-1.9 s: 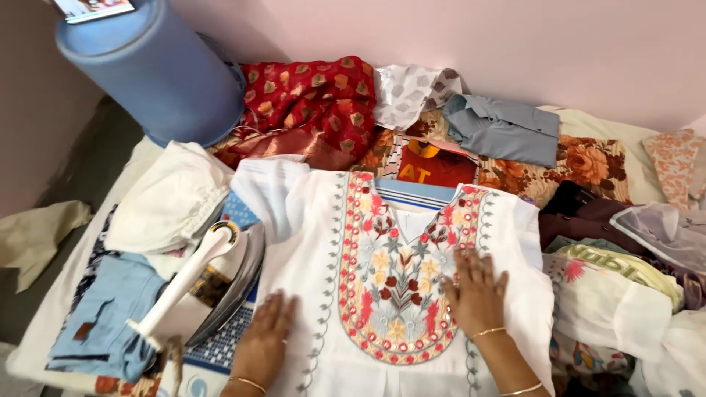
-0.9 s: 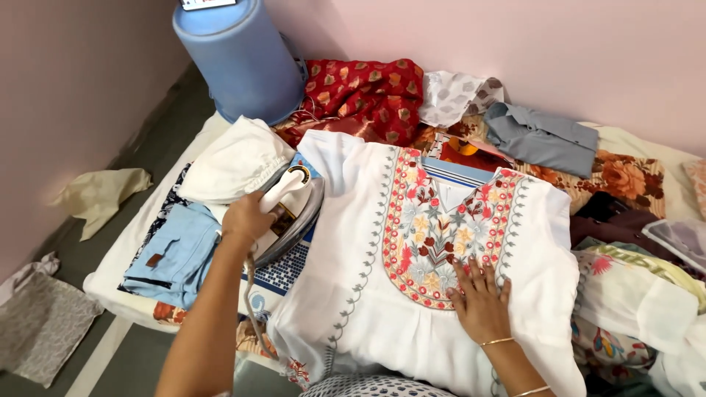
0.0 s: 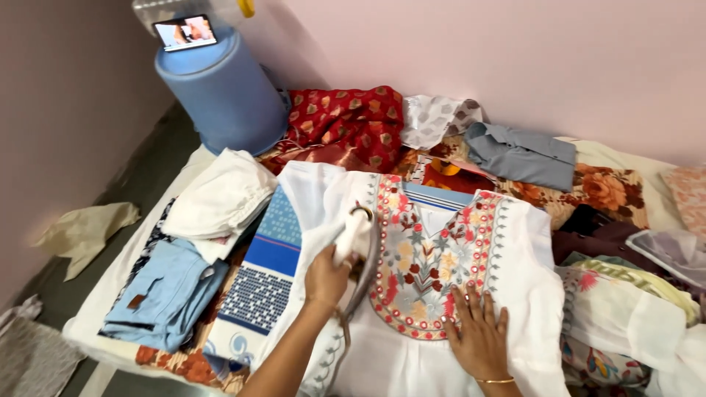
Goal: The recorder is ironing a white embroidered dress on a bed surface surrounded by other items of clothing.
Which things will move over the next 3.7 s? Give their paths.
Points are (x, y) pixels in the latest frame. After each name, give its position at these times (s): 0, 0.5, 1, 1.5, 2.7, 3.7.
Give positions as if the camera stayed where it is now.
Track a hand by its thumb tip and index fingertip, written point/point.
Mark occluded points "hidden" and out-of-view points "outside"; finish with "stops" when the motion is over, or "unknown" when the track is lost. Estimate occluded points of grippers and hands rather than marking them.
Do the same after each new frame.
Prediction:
white electric iron: (353, 251) (365, 193) (318, 316) (378, 322) (527, 313) outside
left hand: (355, 256)/(338, 250) (367, 188)/(351, 185) (308, 319)/(291, 311) (355, 338)/(366, 307) (501, 308)/(519, 292) outside
right hand: (444, 320)/(457, 287) (446, 321)/(458, 288) (447, 328)/(457, 294) (471, 365)/(486, 331) outside (539, 372)/(541, 349)

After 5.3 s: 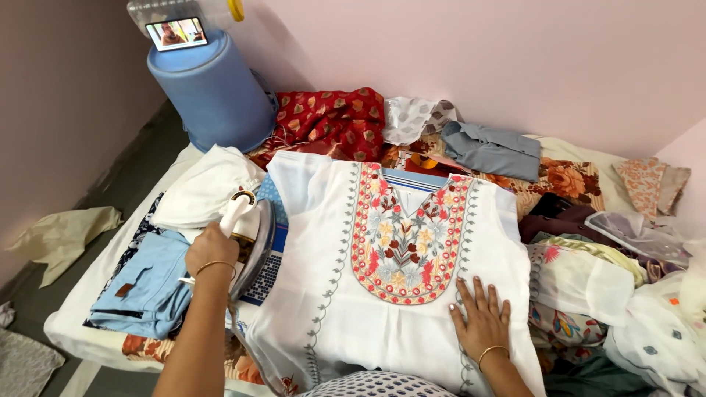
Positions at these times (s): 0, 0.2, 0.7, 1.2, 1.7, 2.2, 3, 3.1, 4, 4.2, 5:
white embroidered dress: (397, 278) (397, 278) (397, 278) (393, 283) (400, 279) (401, 217) (394, 246) (396, 248) (388, 265) (394, 269) (399, 276)
white electric iron: (240, 240) (247, 227) (244, 237) stops
left hand: (223, 237)/(219, 235) (232, 229)/(229, 205) (254, 341)/(231, 318) (279, 360)/(273, 352) (273, 342)/(273, 333) (263, 106)/(270, 104) (295, 318)/(297, 291) (276, 313)/(274, 286) (272, 275)/(265, 271) (271, 277)/(264, 274) (283, 308)/(279, 297)
right hand: (452, 308)/(460, 279) (464, 317)/(468, 291) unknown

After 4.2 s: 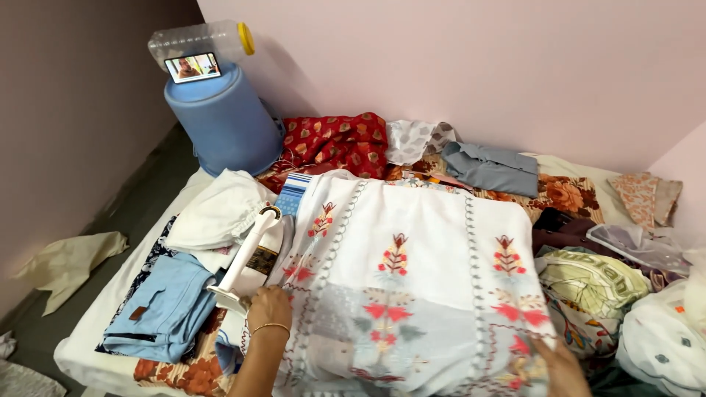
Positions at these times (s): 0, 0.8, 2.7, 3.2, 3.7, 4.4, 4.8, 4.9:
white embroidered dress: (397, 285) (401, 292) (401, 282) (401, 282) (425, 236) (409, 222) (393, 243) (393, 243)
white electric iron: (254, 258) (254, 258) (254, 258) (267, 247) (274, 246) (216, 258) (234, 230) (262, 223)
left hand: (276, 297)/(269, 294) (289, 327)/(285, 316) (235, 344)/(226, 343) (269, 240)/(259, 217) (268, 243)/(263, 230) (209, 273)/(198, 250) (227, 239)/(220, 217) (255, 230)/(253, 208)
right hand: (531, 337)/(524, 328) (530, 370)/(535, 362) outside/(587, 395) (454, 278)/(460, 275) (340, 183)/(334, 173) (307, 185)/(302, 176) (304, 308)/(304, 294) (344, 282)/(343, 268)

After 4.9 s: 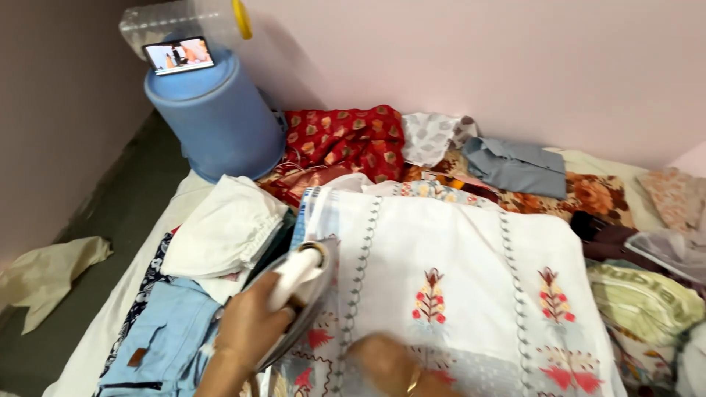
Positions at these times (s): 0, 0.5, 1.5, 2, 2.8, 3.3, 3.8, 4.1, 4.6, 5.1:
white embroidered dress: (441, 296) (441, 296) (472, 300) (437, 304) stops
white electric iron: (291, 296) (410, 287) (443, 276) (457, 226) (537, 245) (539, 296) (468, 337) (415, 223) (416, 299) (371, 328)
left hand: (285, 310)/(278, 277) (405, 276)/(412, 262) (445, 266)/(448, 251) (467, 219)/(466, 207) (566, 236)/(553, 224) (567, 301)/(560, 286) (486, 342)/(481, 321) (423, 215)/(419, 207) (420, 300)/(420, 284) (369, 331)/(369, 314)
right hand: (383, 342)/(381, 324) (505, 329)/(524, 304) (580, 227)/(582, 232) (547, 317)/(554, 289) (604, 374)/(612, 352) (660, 391)/(677, 381) (552, 332)/(567, 310) (517, 325)/(532, 296) stops

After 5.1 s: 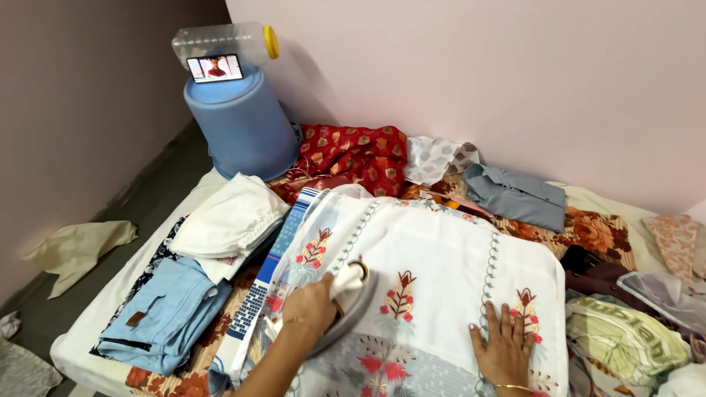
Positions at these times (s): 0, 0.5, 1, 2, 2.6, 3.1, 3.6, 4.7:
white electric iron: (336, 304) (333, 221) (332, 222) (318, 307) (312, 309) (316, 315) (308, 314) (325, 214)
left hand: (327, 297)/(331, 285) (325, 214)/(324, 211) (329, 217)/(325, 213) (303, 302)/(300, 290) (298, 307)/(294, 293) (300, 312)/(297, 303) (295, 314)/(301, 291) (316, 207)/(313, 198)

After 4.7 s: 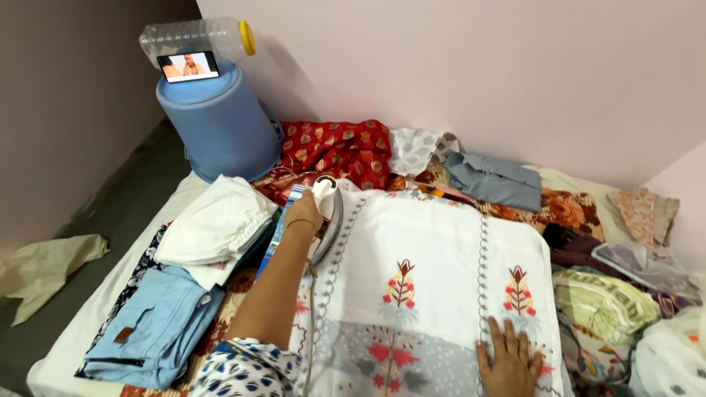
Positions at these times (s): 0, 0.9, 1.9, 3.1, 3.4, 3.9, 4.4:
white electric iron: (322, 216) (353, 342) (458, 380) outside outside (302, 351) (272, 319)
left hand: (313, 210)/(309, 201) (330, 332)/(344, 315) (457, 383)/(459, 365) outside/(506, 395) outside (283, 345)/(287, 328) (253, 314)/(252, 302)
right hand: (478, 344)/(492, 318) (480, 351)/(495, 326) outside outside (531, 386)/(531, 371) (469, 357)/(481, 327) (470, 357)/(481, 328)

